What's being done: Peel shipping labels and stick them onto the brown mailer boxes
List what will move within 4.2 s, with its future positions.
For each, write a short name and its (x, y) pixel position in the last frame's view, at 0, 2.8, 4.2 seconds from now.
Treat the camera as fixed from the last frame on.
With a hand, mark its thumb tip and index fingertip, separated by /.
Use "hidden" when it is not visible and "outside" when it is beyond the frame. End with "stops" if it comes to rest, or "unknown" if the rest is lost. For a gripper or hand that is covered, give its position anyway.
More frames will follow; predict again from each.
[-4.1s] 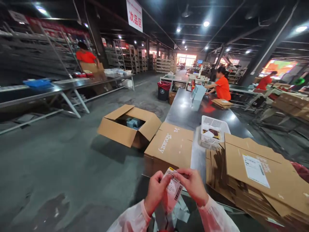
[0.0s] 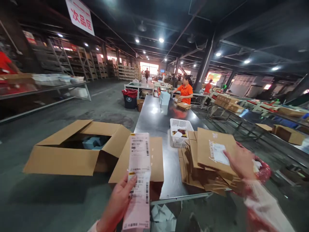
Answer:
white shipping label strip: (138, 184) (155, 194) (123, 205)
single white shipping label: (140, 153) (158, 171) (140, 156)
left hand: (139, 176)/(140, 173) (152, 189)/(154, 196) (119, 195)/(119, 204)
right hand: (221, 152)/(227, 147) (166, 182)/(163, 167) (133, 188)/(127, 172)

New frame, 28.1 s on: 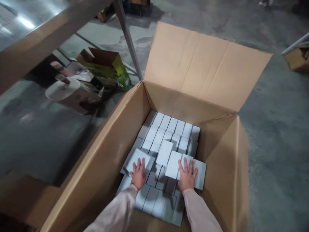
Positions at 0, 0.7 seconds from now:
small pale blue product box: (139, 162) (145, 144)
left hand: (144, 173)/(143, 158) (127, 156)/(124, 154)
right hand: (181, 180)/(178, 160) (192, 193)/(201, 193)

